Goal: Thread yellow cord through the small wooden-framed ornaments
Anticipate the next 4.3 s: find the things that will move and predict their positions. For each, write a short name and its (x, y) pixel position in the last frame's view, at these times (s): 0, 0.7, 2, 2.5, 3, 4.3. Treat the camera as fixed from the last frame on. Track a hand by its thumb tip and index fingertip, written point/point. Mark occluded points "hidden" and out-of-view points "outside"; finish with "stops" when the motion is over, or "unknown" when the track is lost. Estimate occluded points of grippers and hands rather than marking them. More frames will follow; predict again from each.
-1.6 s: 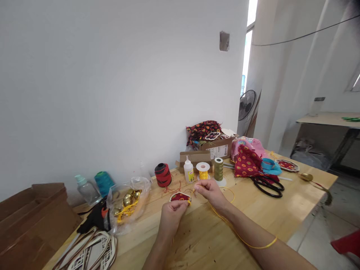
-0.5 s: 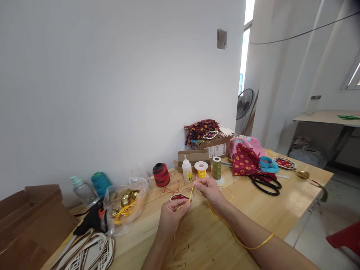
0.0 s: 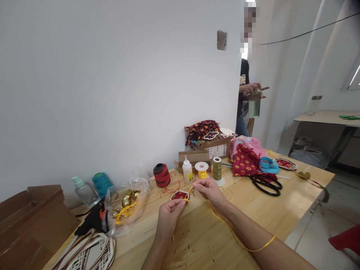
yellow cord: (190, 191) (188, 196) (188, 194) (187, 193) (184, 202) (185, 200)
right hand: (193, 184)/(193, 190) (187, 199)/(186, 202) (188, 198)/(189, 204) stops

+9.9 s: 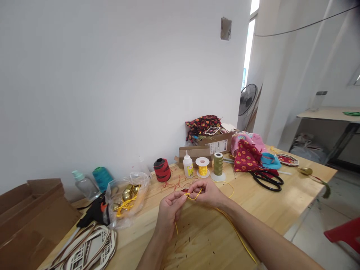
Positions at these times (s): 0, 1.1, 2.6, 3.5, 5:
right hand: (187, 195)/(188, 196) (188, 194)/(188, 195) (190, 203)/(183, 193) (187, 195)/(185, 197) (188, 194)/(188, 195)

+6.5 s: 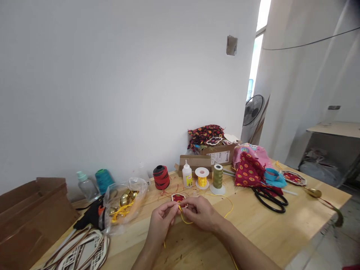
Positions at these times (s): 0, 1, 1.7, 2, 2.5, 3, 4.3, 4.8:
yellow cord: (181, 210) (182, 203) (180, 203) (180, 204) (181, 207) (192, 197) (183, 203) (183, 202)
right hand: (184, 209)/(179, 209) (188, 205)/(182, 205) (186, 202)/(181, 204) (187, 202)/(181, 204) (186, 207)/(182, 209) (211, 179)/(209, 178) (186, 202)/(181, 205) (185, 202)/(180, 201)

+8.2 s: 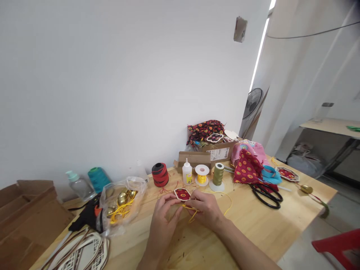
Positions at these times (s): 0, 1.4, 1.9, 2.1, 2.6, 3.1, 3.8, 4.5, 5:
left hand: (180, 207)/(182, 203) (178, 207)/(181, 206) (176, 207)/(180, 205) (178, 207)/(182, 206) (177, 207)/(183, 206) (180, 207)/(181, 208) (182, 208)/(183, 211) stops
right hand: (188, 205)/(184, 205) (194, 232)/(182, 230) (182, 203)/(181, 204) (185, 202)/(183, 203) (186, 202)/(185, 206) (184, 204)/(183, 206) (185, 204)/(185, 208) stops

